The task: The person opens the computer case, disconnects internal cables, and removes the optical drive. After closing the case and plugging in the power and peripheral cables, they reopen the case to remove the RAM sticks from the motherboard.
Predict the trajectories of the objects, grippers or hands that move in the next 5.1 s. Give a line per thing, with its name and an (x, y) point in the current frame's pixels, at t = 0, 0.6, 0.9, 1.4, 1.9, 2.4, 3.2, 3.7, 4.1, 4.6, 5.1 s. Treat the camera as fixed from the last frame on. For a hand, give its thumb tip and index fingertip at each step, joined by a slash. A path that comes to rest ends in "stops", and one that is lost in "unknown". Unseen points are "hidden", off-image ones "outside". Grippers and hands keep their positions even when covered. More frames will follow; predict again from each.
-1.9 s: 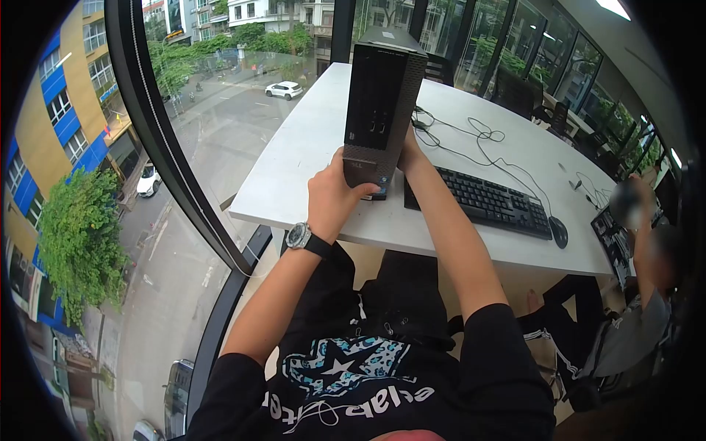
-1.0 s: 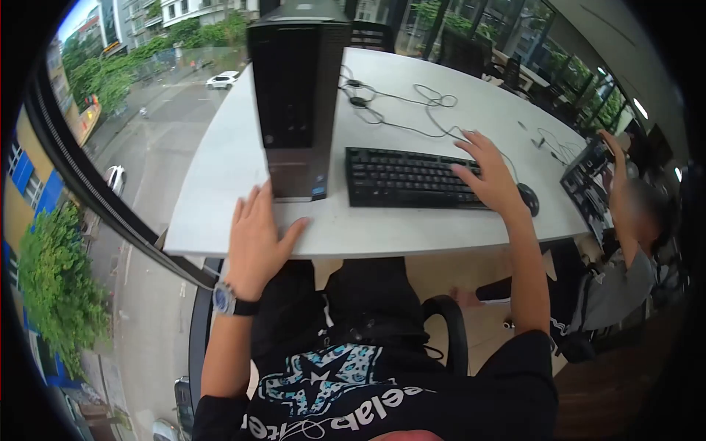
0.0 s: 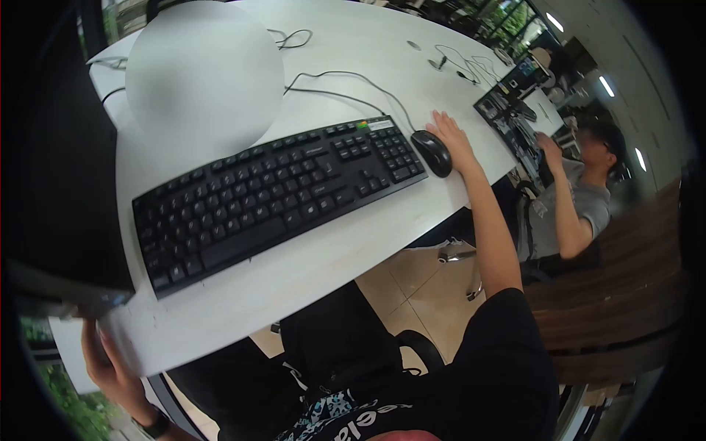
black power cable: (111, 94) (111, 94) (111, 94) (111, 94) (111, 94) (111, 94) (238, 241) (214, 247) (230, 242) (233, 255) (233, 255)
left hand: (99, 334)/(87, 316) (107, 336)/(86, 317) (124, 378)/(97, 366) (216, 415)/(210, 416) (214, 425)/(228, 416) (268, 335)/(259, 321) (282, 319)/(281, 317) (280, 319)/(277, 314) (279, 318)/(277, 314) (263, 331)/(253, 316) (199, 410)/(181, 367)
right hand: (429, 137)/(428, 118) (435, 127)/(433, 110) (465, 121)/(462, 118) (330, 314)/(333, 294) (328, 311)/(331, 294) (292, 255)/(298, 241) (210, 136)/(229, 131) (217, 119)/(215, 136) (222, 107)/(216, 122) (229, 176)/(232, 176) (287, 347)/(283, 335)

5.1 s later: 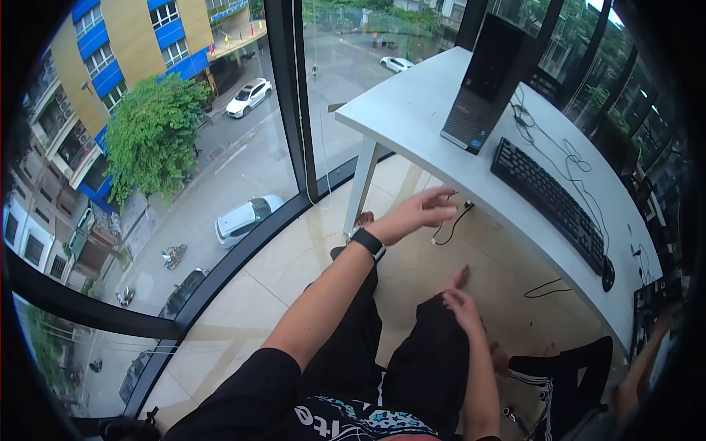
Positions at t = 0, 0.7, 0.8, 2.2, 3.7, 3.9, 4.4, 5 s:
left hand: (451, 208)/(452, 197) (447, 158)/(449, 175) (446, 157)/(450, 175) (496, 214)/(515, 202) (500, 210)/(514, 200) unknown
right hand: (447, 295)/(445, 292) (594, 286)/(578, 289) (594, 285)/(579, 285) (594, 241)/(594, 238) unknown

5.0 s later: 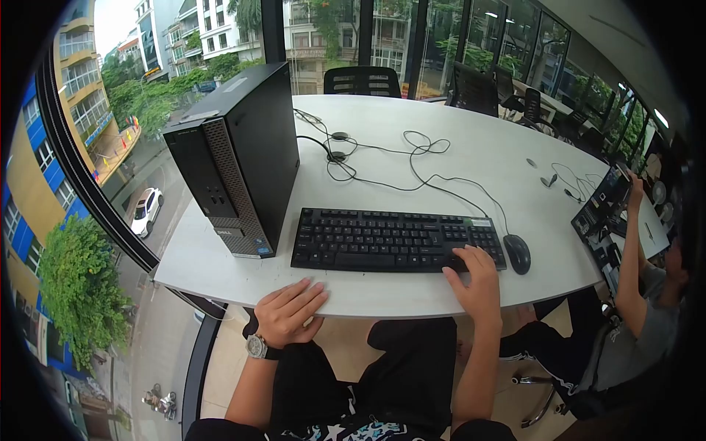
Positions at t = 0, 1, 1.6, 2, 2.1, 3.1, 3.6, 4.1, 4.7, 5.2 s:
black power cable: (314, 140) (314, 140) (314, 140) (314, 140) (314, 140) (341, 285) (350, 299) (354, 288) (336, 220) (315, 139)
left hand: (316, 310)/(326, 292) (302, 336)/(305, 317) (332, 354)/(328, 347) (341, 351)/(338, 347) (341, 354)/(339, 353) (334, 338)/(335, 342) (337, 343)/(339, 343) (337, 344)/(337, 343) (355, 347)/(357, 341) (333, 338)/(331, 329)
right hand: (447, 272)/(459, 253) (449, 277)/(456, 248) (450, 265)/(465, 241) (427, 289)/(450, 267) (415, 318)/(421, 302) (362, 189)/(360, 200) (359, 208)/(374, 216) (355, 204)/(376, 203) (389, 281)/(401, 276) (391, 281)/(398, 272)

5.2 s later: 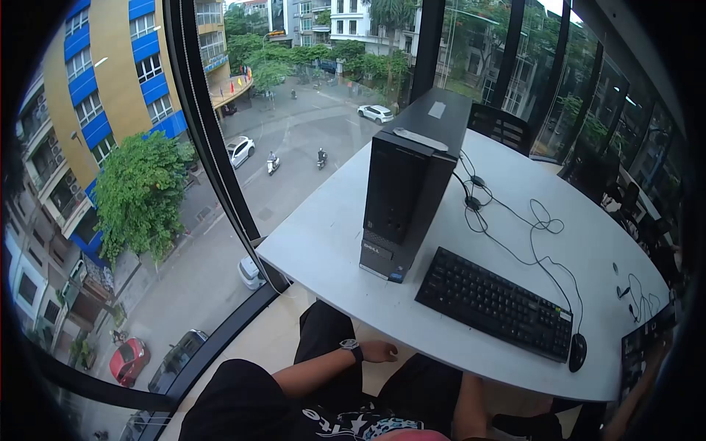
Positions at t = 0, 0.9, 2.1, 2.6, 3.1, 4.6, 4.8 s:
black Dell computer tower: (413, 185) (413, 185) (413, 185) (413, 185) (413, 185) (389, 177) (409, 173)
left hand: (393, 362)/(393, 352) (382, 381)/(380, 371) (328, 254)/(319, 229) (320, 259)/(318, 234) unknown

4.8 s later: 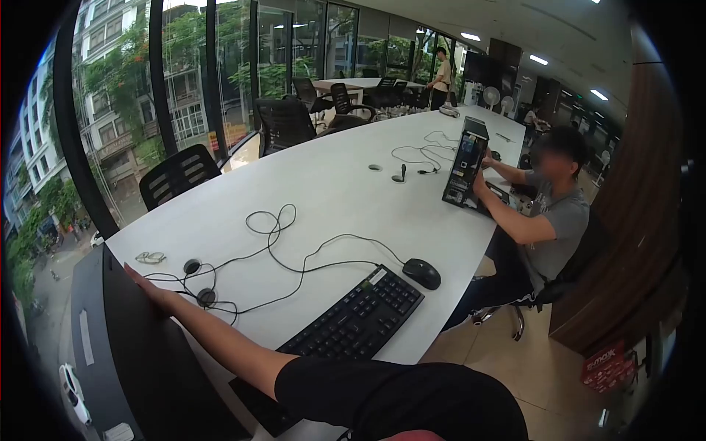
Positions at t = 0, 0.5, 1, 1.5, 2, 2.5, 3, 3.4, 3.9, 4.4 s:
black Dell computer tower: (143, 358) (131, 369) (130, 365) (121, 357) (131, 356) (115, 351) (119, 349) (119, 349) (110, 345) (121, 344)
black keyboard USB cable: (271, 235) (271, 235) (271, 235) (271, 235) (271, 235) (271, 235) (271, 235) (271, 235) (260, 282) (282, 224)
right hand: (143, 263)/(121, 279) (147, 266)/(138, 279) (155, 270)/(144, 305) (173, 295)/(157, 313) (182, 319)/(164, 324) (174, 334)/(166, 321) (200, 373)/(194, 359) (194, 308)/(193, 302) (208, 326)/(215, 324) (235, 218)/(236, 215)

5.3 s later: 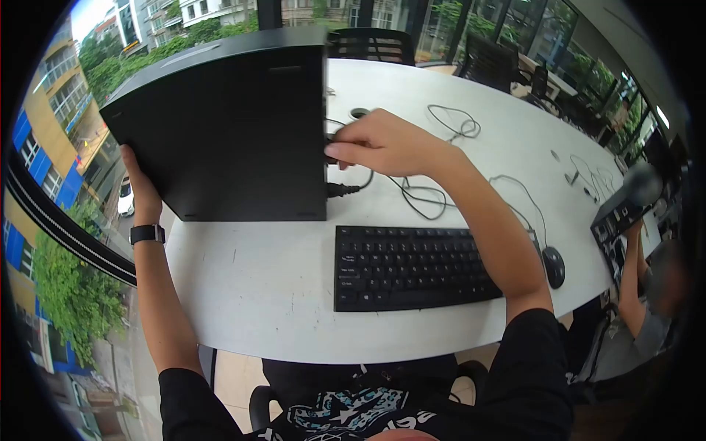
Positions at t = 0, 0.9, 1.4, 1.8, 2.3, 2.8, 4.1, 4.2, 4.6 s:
black Dell computer tower: (226, 132) (212, 130) (209, 131) (206, 136) (210, 133) (220, 132) (240, 134) (237, 139) (230, 137)
black power cable: (361, 187) (361, 187) (361, 187) (361, 187) (361, 187) (361, 187) (356, 171) (352, 180) (349, 187)
black mouse USB cable: (419, 198) (435, 199) (425, 194) (424, 200) (423, 201) (434, 208) (478, 206) stops
left hand: (120, 147)/(137, 136) (116, 150)/(127, 139) (113, 151)/(124, 142) (113, 153)/(123, 142) (115, 150)/(125, 140) (118, 148)/(130, 138) (135, 163)/(159, 149) (134, 162)/(157, 149) (131, 164)/(154, 152)
right hand: (334, 146)/(345, 158) (510, 202)/(509, 194) (502, 220)/(501, 209) (513, 221)/(514, 209) (508, 228)/(513, 223) (465, 196)/(470, 190) (332, 195)/(346, 188) stops

